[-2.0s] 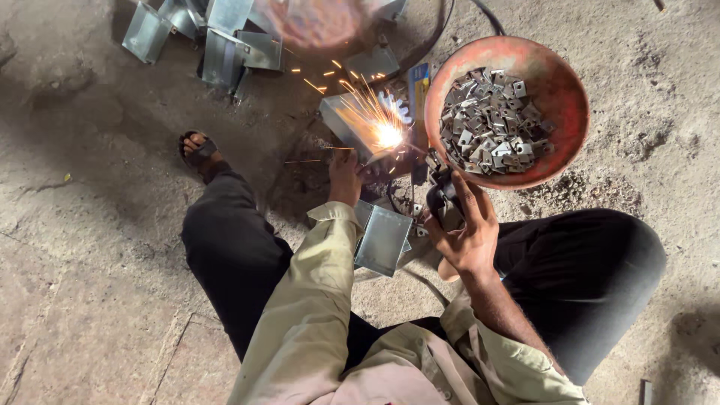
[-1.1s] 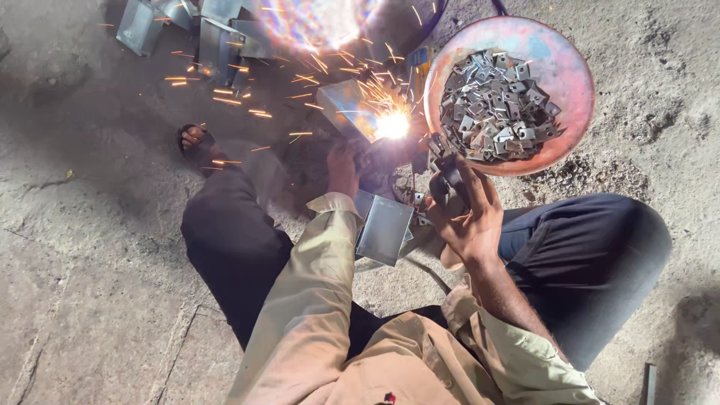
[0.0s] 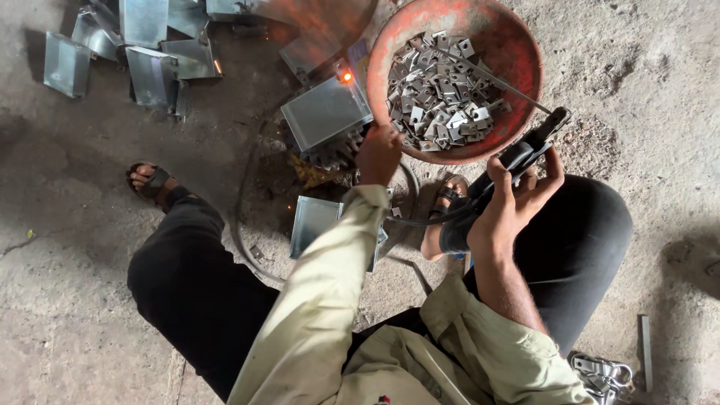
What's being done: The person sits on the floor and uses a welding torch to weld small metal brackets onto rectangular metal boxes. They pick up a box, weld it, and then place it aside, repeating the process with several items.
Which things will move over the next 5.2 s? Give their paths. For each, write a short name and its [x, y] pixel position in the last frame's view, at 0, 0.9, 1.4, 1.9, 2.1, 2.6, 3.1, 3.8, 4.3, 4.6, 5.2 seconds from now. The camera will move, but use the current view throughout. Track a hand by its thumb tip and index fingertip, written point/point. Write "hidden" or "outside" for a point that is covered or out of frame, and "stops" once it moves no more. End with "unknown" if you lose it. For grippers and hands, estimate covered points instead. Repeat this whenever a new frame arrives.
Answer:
black welding electrode holder: [520, 158] [504, 161] [451, 173] [390, 198] [381, 205] [374, 205] [387, 201] [374, 202] [411, 172] [435, 174] [462, 176]
rectangular sheet-metal box: [326, 113] [326, 113] [326, 113] [326, 113] [326, 113] [326, 113] [326, 113] [326, 113] [326, 113] [327, 122] [333, 138]
small metal bracket: hidden [402, 138] [317, 160] [318, 161] [317, 161] hidden hidden hidden [323, 150] [321, 157] [363, 163]
small scorched yellow cardboard piece: [309, 172] [309, 172] [291, 150] [289, 152] [288, 151] hidden hidden hidden [289, 141] [281, 145] hidden
left hand: [402, 136]/[394, 134] [406, 145]/[404, 145] [316, 155]/[318, 166] [316, 164]/[320, 164] [314, 163]/[319, 169] [317, 162]/[322, 166] [316, 163]/[314, 159] [316, 154]/[316, 158] [312, 155]/[317, 162] [295, 139]/[268, 134] [299, 159]/[309, 156]
right hand: [495, 167]/[548, 149] [482, 170]/[529, 150] [428, 185]/[471, 156] [370, 224]/[400, 181] [366, 229]/[393, 184] [359, 227]/[383, 182] [370, 219]/[395, 176] [357, 221]/[379, 174] [386, 190]/[431, 155] [414, 191]/[453, 156] [449, 175]/[485, 160]

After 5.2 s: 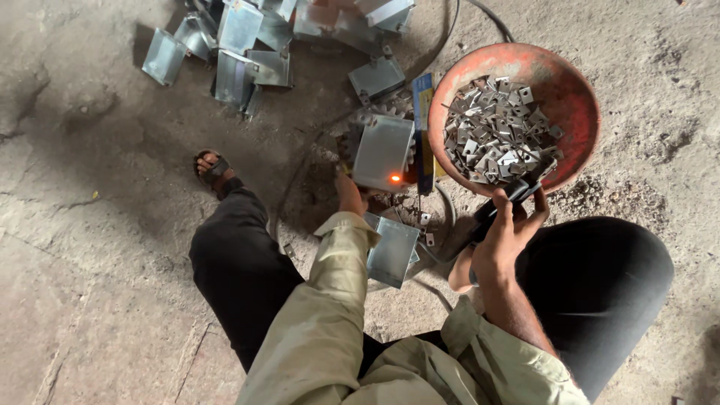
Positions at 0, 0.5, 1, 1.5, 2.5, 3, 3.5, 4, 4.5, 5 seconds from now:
black welding electrode holder: [512, 196] [456, 210] [431, 214] [429, 215] [431, 208] [508, 188] [511, 190] [508, 196] [563, 208] [570, 205]
rectangular sheet-metal box: [384, 152] [354, 146] [356, 136] [353, 135] [347, 136] [356, 142] [331, 80] [298, 117] stops
rectangular sheet-metal box: [391, 252] [391, 252] [391, 252] [391, 252] [391, 252] [391, 252] [391, 252] [392, 254] [402, 254] [390, 170]
small metal bracket: [406, 180] [395, 158] hidden hidden hidden hidden hidden hidden hidden hidden
left hand: [348, 167]/[356, 167] [338, 161]/[339, 155] [355, 159]/[355, 158] [352, 158]/[355, 157] [344, 163]/[351, 165] [350, 165]/[355, 168] [328, 124]/[318, 115] [387, 226]/[380, 219] [407, 276]/[407, 275] [356, 145]/[346, 142]
right hand: [500, 193]/[535, 185] [431, 222]/[470, 185] [416, 232]/[442, 188] [413, 230]/[436, 187] [415, 228]/[441, 186] [492, 192]/[530, 171] [501, 195]/[531, 177] [502, 195]/[526, 180] [565, 203]/[595, 195] [569, 203]/[594, 195]

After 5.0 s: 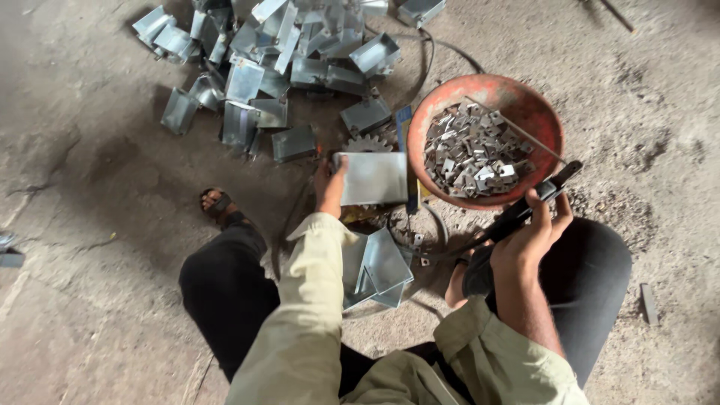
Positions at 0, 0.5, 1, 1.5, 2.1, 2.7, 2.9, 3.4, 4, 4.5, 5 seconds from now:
black welding electrode holder: [536, 198] [540, 199] [536, 201] [546, 198] [535, 209] [462, 224] [464, 223] [438, 227] [412, 214] [389, 226] [387, 227]
rectangular sheet-metal box: [372, 178] [378, 148] [362, 152] [373, 160] stops
small metal bracket: hidden hidden hidden hidden [418, 163] [385, 220] [377, 220] [357, 203] [357, 190] stops
small scorched yellow cardboard piece: [354, 202] [354, 202] [354, 202] [354, 202] [354, 202] [349, 198] [347, 196] [344, 193] [340, 177] stops
left hand: [345, 160]/[338, 159] [354, 147]/[336, 143] [377, 184]/[373, 126] [442, 158]/[436, 150] [419, 165]/[411, 164] [384, 225]/[378, 222] [378, 230]/[372, 223] [356, 203]/[356, 202] [355, 191]/[357, 196] stops
right hand: [532, 195]/[558, 189] [537, 198]/[561, 191] [533, 200]/[561, 194] [540, 200]/[565, 193] [537, 208]/[552, 200] [438, 238]/[474, 206] [426, 230]/[477, 208] [414, 243]/[441, 211] [390, 234]/[423, 197] [379, 237]/[378, 224] [380, 242]/[377, 224]

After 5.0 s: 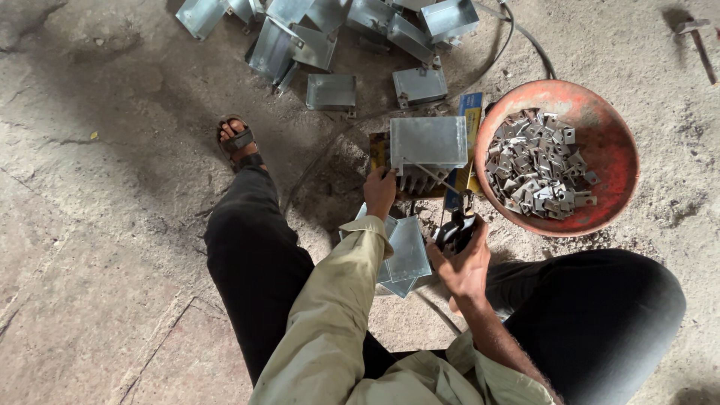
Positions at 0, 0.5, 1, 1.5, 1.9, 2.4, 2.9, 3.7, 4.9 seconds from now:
black welding electrode holder: [456, 232] [454, 229] [460, 225] [460, 226] [455, 224] [538, 216] [540, 247] [540, 248] [476, 228]
rectangular sheet-metal box: [429, 142] [429, 142] [429, 142] [429, 142] [429, 142] [429, 142] [420, 155] [418, 179] [401, 150]
small metal bracket: [397, 171] hidden hidden hidden hidden [403, 166] [383, 185] [421, 215] [437, 173]
small scorched yellow cardboard piece: [379, 150] hidden hidden hidden hidden [383, 143] [383, 195] stops
left hand: [393, 168]/[389, 170] [393, 170]/[394, 172] [390, 173]/[390, 169] [390, 172]/[388, 171] [393, 166]/[394, 171] [394, 163]/[395, 166] [387, 120]/[383, 120] [376, 176]/[387, 180] [386, 173]/[385, 169]
right hand: [435, 242]/[455, 229] [431, 236]/[464, 209] [433, 236]/[462, 213] [434, 238]/[463, 214] [435, 233]/[465, 209] [509, 224]/[556, 202] [529, 243]/[555, 234] [532, 242]/[561, 234] [452, 252]/[505, 204]

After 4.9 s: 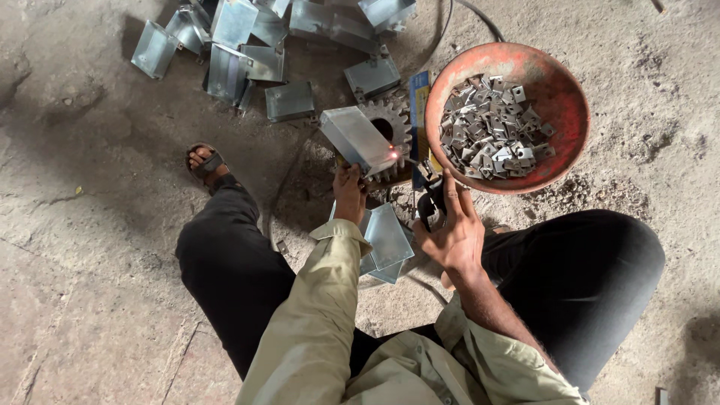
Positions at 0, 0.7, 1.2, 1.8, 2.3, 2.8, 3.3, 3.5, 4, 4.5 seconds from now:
black welding electrode holder: [434, 197] [436, 193] [441, 193] [468, 185] [525, 192] [562, 208] [562, 209] [554, 214] [538, 228] [482, 217]
rectangular sheet-metal box: [358, 139] [356, 137] [355, 134] [357, 134] [386, 128] [399, 137] stops
small metal bracket: [403, 153] hidden hidden hidden [412, 94] [422, 99] stops
small metal bracket: hidden hidden hidden hidden hidden hidden hidden [486, 156] [398, 183] [383, 193]
left hand: [356, 164]/[355, 161] [357, 164]/[352, 162] [353, 165]/[350, 159] [355, 162]/[354, 162] [399, 148]/[398, 161] [467, 146]/[468, 138] [477, 147]/[477, 148] [487, 157]/[488, 154] [405, 180]/[402, 176] [390, 192]/[391, 191]
right hand: [418, 225]/[455, 167] [421, 219]/[457, 166] [423, 218]/[462, 169] [445, 199]/[487, 157] [506, 194]/[531, 175] [548, 203]/[572, 194] [552, 202]/[572, 192] [553, 201]/[571, 194] [540, 211]/[558, 201] [472, 212]/[485, 202]

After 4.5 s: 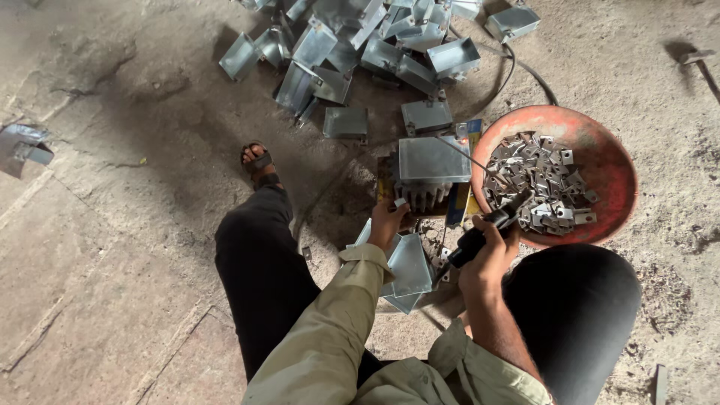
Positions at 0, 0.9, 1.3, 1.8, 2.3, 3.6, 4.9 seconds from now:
black welding electrode holder: [489, 228] [449, 219] [438, 219] [433, 217] [434, 218] [441, 215] [509, 229]
rectangular sheet-metal box: [434, 160] [434, 160] [434, 160] [434, 160] [434, 160] [434, 160] [414, 168]
small metal bracket: [461, 129] [461, 129] [461, 129] [461, 129] [461, 129] [461, 129] [416, 131]
small metal bracket: [399, 204] [393, 185] [393, 184] [393, 182] [393, 182] hidden [405, 205]
small scorched yellow cardboard piece: [385, 187] [373, 167] [373, 166] [373, 166] [374, 166] hidden [383, 205]
left hand: [406, 204]/[407, 204] [388, 185]/[391, 189] [390, 182]/[389, 189] [389, 182]/[387, 186] [390, 182]/[389, 188] [392, 185]/[387, 188] [377, 157]/[375, 153]
right hand: [481, 222]/[494, 216] [422, 234]/[460, 202] [415, 232]/[457, 202] [412, 230]/[448, 202] [412, 230]/[449, 203] [418, 227]/[446, 201] [522, 218]/[512, 220]

